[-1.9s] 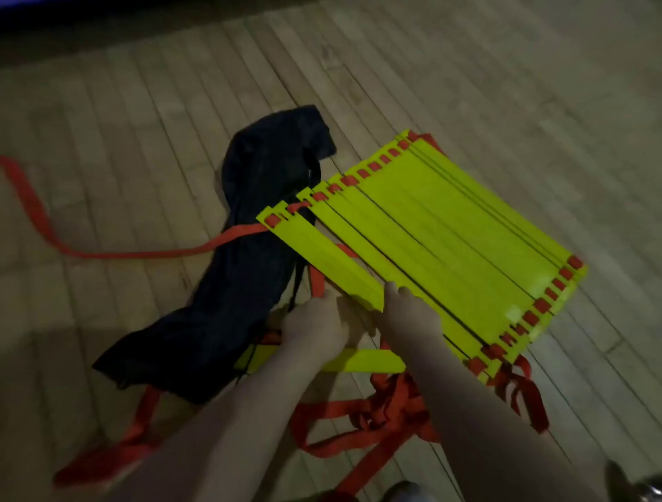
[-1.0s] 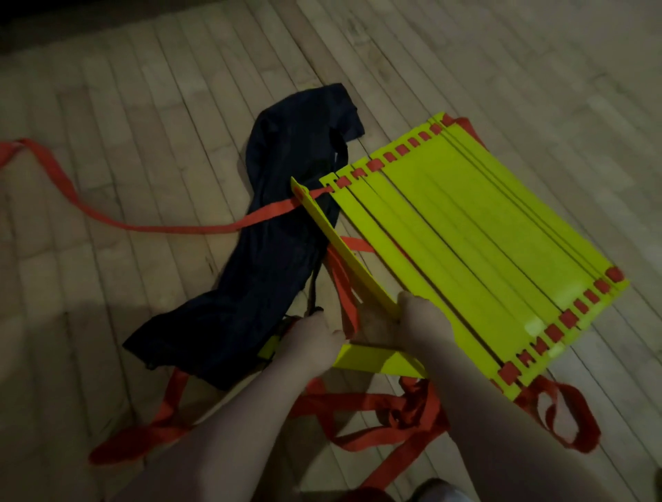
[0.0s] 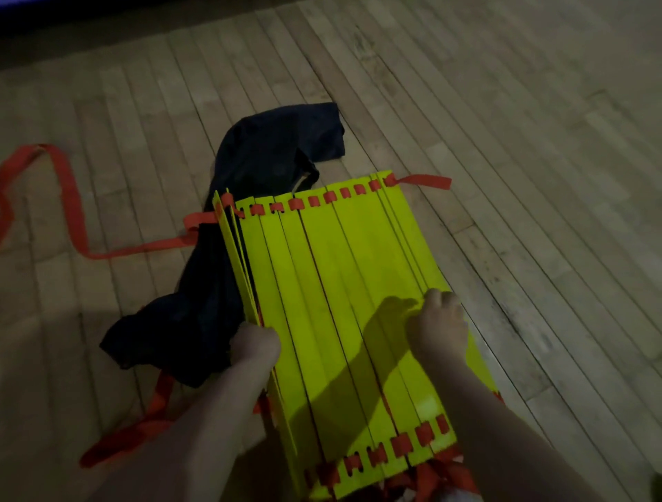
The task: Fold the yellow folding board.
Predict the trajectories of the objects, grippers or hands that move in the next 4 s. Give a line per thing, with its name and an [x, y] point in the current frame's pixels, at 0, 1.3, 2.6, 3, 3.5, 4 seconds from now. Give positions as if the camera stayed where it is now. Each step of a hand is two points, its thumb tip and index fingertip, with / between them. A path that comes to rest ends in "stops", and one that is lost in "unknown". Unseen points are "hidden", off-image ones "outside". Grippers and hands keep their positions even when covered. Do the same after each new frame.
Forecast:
yellow slatted folding board: [346, 316] [347, 332] [339, 340] [338, 341] [339, 338] [312, 298]
left hand: [269, 331]/[259, 336] [283, 332]/[283, 329] [307, 336]/[292, 321] [320, 333]/[311, 328] [333, 331]/[328, 319] [338, 298]/[324, 276]
right hand: [423, 317]/[430, 301] [414, 339]/[431, 326] [364, 336]/[378, 323] [353, 345]/[354, 330] [351, 353]/[347, 328] [304, 344]/[307, 296]

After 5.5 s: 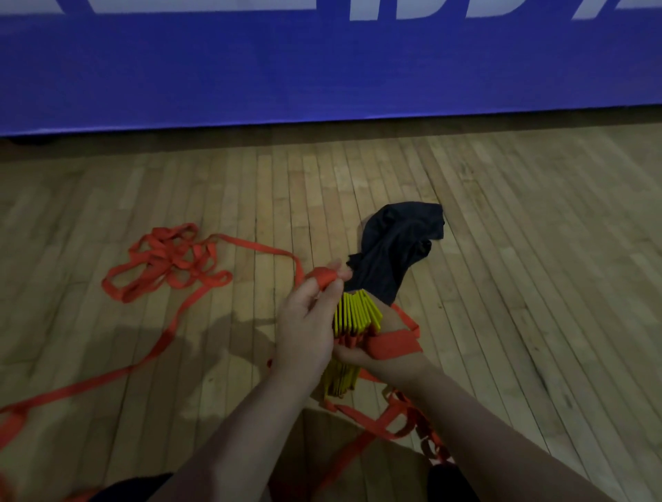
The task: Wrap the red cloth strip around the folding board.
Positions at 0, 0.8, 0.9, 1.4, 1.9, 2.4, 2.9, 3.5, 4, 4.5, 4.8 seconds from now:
yellow slatted folding board: [352, 336] [358, 321] [359, 315] [400, 273] [423, 269] [443, 263] [472, 262] [479, 242] [506, 245] [506, 255] [502, 257]
long red cloth strip: [316, 277] [308, 294] [335, 286] [380, 261] [404, 250] [394, 269] [401, 283] [393, 283] [380, 289] [364, 315] [357, 309]
left hand: [334, 276]/[351, 281] [329, 289]/[311, 277] [340, 289]/[344, 273] [388, 325]/[359, 271] [400, 320]/[384, 265] [343, 311]/[350, 308] [360, 326]/[335, 266] [381, 316]/[366, 281] [357, 311]/[333, 294] [351, 295]/[358, 318] [346, 309]/[350, 329]

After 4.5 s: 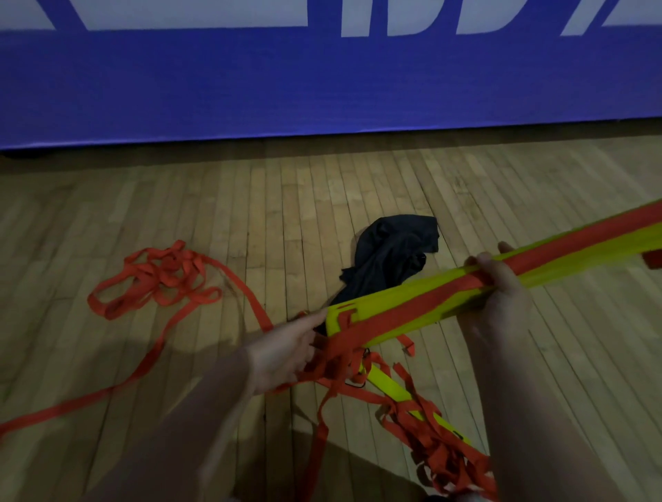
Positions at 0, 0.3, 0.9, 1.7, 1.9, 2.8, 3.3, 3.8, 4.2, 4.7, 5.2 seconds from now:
yellow slatted folding board: [496, 274] [492, 277] [477, 300] [434, 307] [442, 308] [389, 301] [359, 305] [326, 310] [319, 321] [313, 321] [308, 326]
long red cloth strip: [352, 336] [343, 330] [323, 288] [309, 271] [312, 279] [333, 278] [338, 276] [343, 273] [331, 285] [323, 290] [324, 286]
left hand: [336, 316]/[345, 339] [330, 331]/[335, 353] [314, 299]/[326, 310] [293, 280]/[299, 284] [297, 279]/[299, 291] [354, 314]/[320, 253] unknown
right hand: [473, 255]/[495, 240] [474, 256]/[497, 240] [472, 276]/[487, 279] [443, 287]/[453, 292] [446, 292]/[453, 295] [398, 294]/[394, 293] unknown

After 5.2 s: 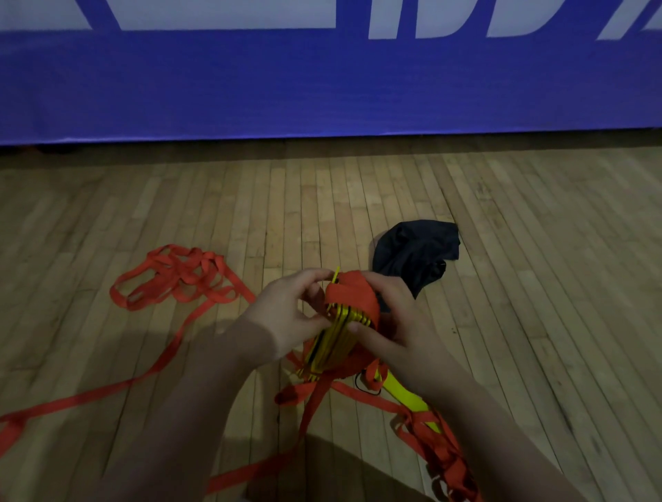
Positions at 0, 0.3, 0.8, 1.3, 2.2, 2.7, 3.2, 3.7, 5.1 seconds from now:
yellow slatted folding board: [336, 333] [344, 337] [347, 337] [347, 337] [347, 337] [330, 329] [317, 322] [319, 330] hidden
long red cloth strip: [354, 293] [359, 298] [367, 304] [369, 304] [359, 314] [345, 303] [347, 293] [338, 299] hidden
left hand: [332, 318]/[338, 270] [341, 318]/[351, 273] [352, 327]/[355, 305] [357, 320]/[363, 280] [378, 364]/[372, 282] [366, 334]/[361, 286] [343, 317]/[333, 267] [353, 330]/[339, 279] unknown
right hand: [348, 324]/[347, 273] [352, 338]/[349, 264] [364, 323]/[353, 274] [371, 319]/[354, 274] [355, 342]/[348, 276] [344, 294]/[362, 314] [363, 275]/[362, 300] [357, 289]/[362, 310] unknown

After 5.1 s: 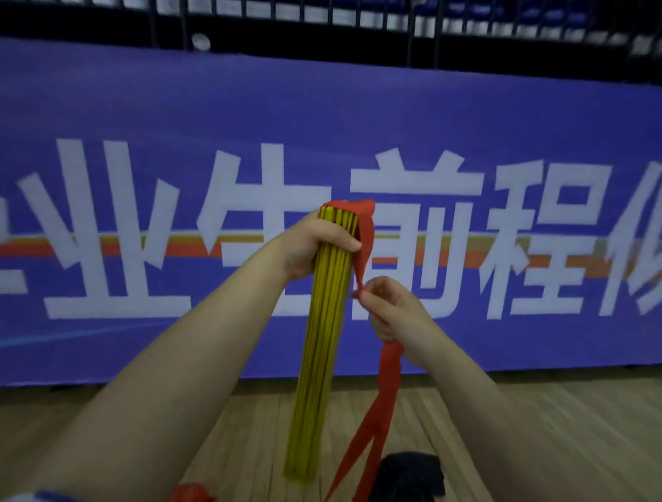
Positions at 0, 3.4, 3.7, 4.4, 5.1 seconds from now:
yellow slatted folding board: [323, 336] hidden [320, 313] [306, 317] [291, 305]
long red cloth strip: [364, 274] [341, 185] [345, 169] [333, 197] [341, 191]
right hand: [354, 293]/[360, 297] [325, 206]/[314, 184] [329, 172]/[328, 171] [330, 212]/[332, 190] [336, 214]/[327, 193]

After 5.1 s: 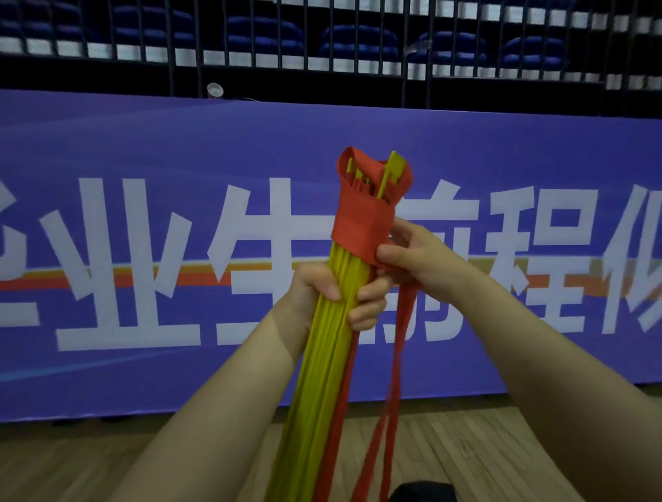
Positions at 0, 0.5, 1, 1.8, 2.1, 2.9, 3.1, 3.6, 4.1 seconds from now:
yellow slatted folding board: [333, 331] [365, 348] [333, 345] [334, 353] [342, 351] [339, 336] [340, 333] [362, 346] [347, 334]
long red cloth strip: [367, 233] [338, 241] [365, 255] [351, 258] [361, 255] [355, 245] [353, 242] [362, 250] [354, 247]
left hand: [359, 294]/[392, 277] [385, 292]/[353, 266] [347, 333]/[391, 308] [364, 298]/[352, 275] [353, 322]/[389, 293] [360, 303]/[366, 277] [350, 300]/[372, 283] [391, 295]/[369, 280] [378, 304]/[368, 278]
right hand: [364, 253]/[355, 234] [327, 245]/[361, 264] [364, 280]/[354, 263] [369, 271]/[374, 284] [349, 278]/[344, 256] [376, 272]/[388, 277] [372, 264]/[380, 257] [361, 265]/[359, 258] [377, 272]/[382, 276]

